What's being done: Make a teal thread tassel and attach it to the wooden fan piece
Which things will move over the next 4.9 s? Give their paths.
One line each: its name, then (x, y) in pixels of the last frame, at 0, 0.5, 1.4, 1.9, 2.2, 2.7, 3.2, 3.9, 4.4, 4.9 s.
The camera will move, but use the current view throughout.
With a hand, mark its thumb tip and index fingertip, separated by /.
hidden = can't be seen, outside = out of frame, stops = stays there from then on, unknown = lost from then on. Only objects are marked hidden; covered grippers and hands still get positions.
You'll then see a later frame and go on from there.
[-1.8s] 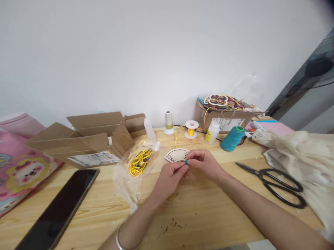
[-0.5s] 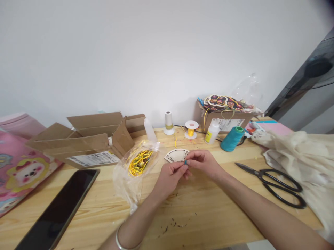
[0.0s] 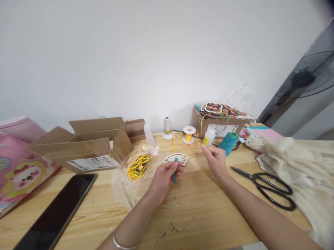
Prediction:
teal thread bundle: (175, 172) (174, 172) (169, 157) (176, 162) (184, 166) (188, 170) (180, 169) (179, 173) (181, 182) (181, 182)
white spool of gold thread: (168, 128) (168, 128) (188, 127) (202, 155) (230, 148) (212, 151) (198, 145) (201, 143) stops
left hand: (180, 162)/(183, 164) (178, 162)/(182, 164) (171, 158)/(176, 157) (179, 162)/(183, 162) (185, 169)/(190, 173) (189, 172)/(192, 177) (184, 165)/(187, 167) (183, 165)/(187, 168) (190, 169)/(193, 173) (190, 169)/(193, 173)
right hand: (203, 145)/(216, 158) (179, 148)/(180, 147) (198, 117)/(198, 120) (202, 133)/(195, 138) (229, 140)/(236, 139) (209, 148)/(213, 146) (198, 142)/(201, 129) (186, 163)/(186, 168) stops

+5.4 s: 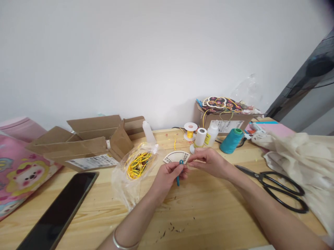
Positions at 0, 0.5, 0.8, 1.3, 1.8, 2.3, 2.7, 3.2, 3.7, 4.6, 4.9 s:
teal thread bundle: (178, 175) (177, 171) (178, 170) (177, 168) (176, 168) (176, 172) (177, 173) (176, 168) (168, 162) (176, 172) (175, 170)
left hand: (184, 165)/(188, 167) (181, 162)/(186, 164) (181, 162)/(186, 162) (180, 161)/(185, 160) (178, 161)/(183, 158) (181, 161)/(186, 161) (181, 162)/(188, 162) (173, 159)/(178, 158) (164, 154)/(167, 152) (177, 161)/(183, 164) (176, 161)/(182, 161)
right hand: (189, 163)/(186, 164) (211, 135)/(209, 138) (249, 94)/(242, 99) (212, 67)/(210, 75) (246, 78)/(239, 89) (190, 165)/(189, 166) (186, 165)/(184, 165) (180, 171)/(178, 171) (186, 170)/(189, 172) (181, 175)/(181, 179) (185, 161)/(183, 169)

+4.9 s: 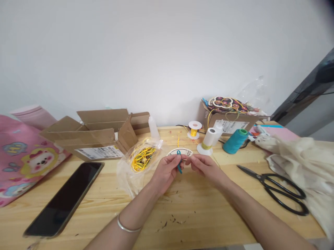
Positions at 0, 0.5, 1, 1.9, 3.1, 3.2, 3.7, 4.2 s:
teal thread bundle: (179, 165) (179, 164) (179, 164) (185, 159) (187, 160) (187, 160) (189, 164) (190, 168)
left hand: (181, 156)/(186, 156) (180, 155)/(186, 155) (182, 156)/(187, 154) (189, 161)/(194, 161) (190, 163)/(195, 162) (190, 163)/(195, 162) (191, 165)/(196, 171) (194, 167)/(197, 172)
right hand: (190, 157)/(187, 165) (188, 162)/(183, 166) (190, 161)/(185, 164) (193, 161)/(191, 166) (193, 161)/(191, 165) (192, 161)/(189, 163) (187, 160)/(185, 161) (197, 150)/(196, 154)

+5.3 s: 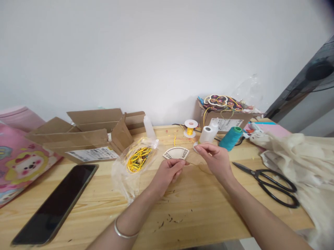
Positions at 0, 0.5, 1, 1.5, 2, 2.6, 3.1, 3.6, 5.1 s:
teal thread bundle: hidden hidden (169, 182) hidden hidden (169, 182) (172, 184) hidden (177, 163)
left hand: (185, 160)/(190, 164) (182, 158)/(179, 168) (181, 158)/(176, 168) (185, 159)/(187, 166) (184, 159)/(185, 167) (183, 159)/(181, 168) (185, 159)/(186, 168) (183, 158)/(186, 160) (186, 160)/(189, 161)
right hand: (196, 148)/(194, 150) (187, 160)/(182, 159) (186, 160)/(179, 158) (187, 159)/(183, 159) (187, 159)/(186, 162) (188, 159)/(188, 162) (189, 158)/(193, 165) (186, 159)/(186, 160) (194, 150)/(193, 153)

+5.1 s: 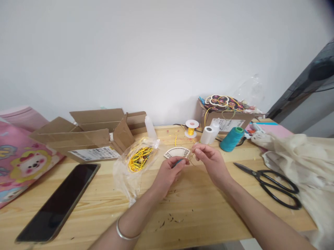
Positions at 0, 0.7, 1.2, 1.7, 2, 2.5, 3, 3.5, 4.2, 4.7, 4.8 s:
teal thread bundle: (178, 162) (185, 175) (182, 172) (170, 160) (169, 159) (165, 159) (168, 160) (177, 169) (183, 165) (183, 168) (184, 168)
left hand: (187, 160)/(190, 161) (191, 162)/(192, 156) (186, 160)/(189, 156) (172, 150)/(175, 148) (167, 148)/(169, 148) (163, 146)/(164, 145) (166, 147)/(168, 147) (179, 155)/(182, 154) (190, 165)/(192, 158) (189, 162)/(193, 167) (190, 163)/(192, 171)
right hand: (196, 150)/(194, 153) (189, 157)/(186, 159) (191, 153)/(185, 154) (187, 161)/(181, 152) (187, 166)/(179, 158) (191, 174)/(180, 174) (192, 176)/(180, 174) (183, 166)/(175, 165) (188, 156)/(185, 159) (189, 156)/(185, 156) (190, 156)/(186, 153)

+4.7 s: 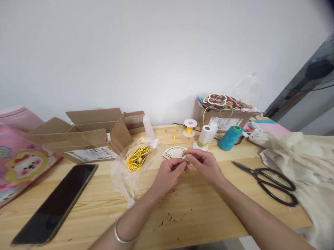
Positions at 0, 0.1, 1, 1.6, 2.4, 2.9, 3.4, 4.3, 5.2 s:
teal thread bundle: (182, 167) (182, 168) (182, 174) (169, 177) hidden hidden (175, 176) (174, 180) (175, 173)
left hand: (188, 162)/(191, 167) (188, 162)/(190, 170) (189, 163)/(197, 167) (182, 161)/(185, 163) (182, 163)/(187, 169) (180, 157)/(185, 160) (181, 158)/(188, 158) (184, 160)/(189, 164) (179, 157)/(186, 156)
right hand: (187, 155)/(183, 155) (188, 155)/(184, 152) (189, 152)/(186, 153) (188, 154)/(189, 145) (190, 156)/(190, 159) (192, 151)/(192, 155) (186, 165)/(180, 164) (186, 162)/(182, 160) (186, 162)/(186, 159)

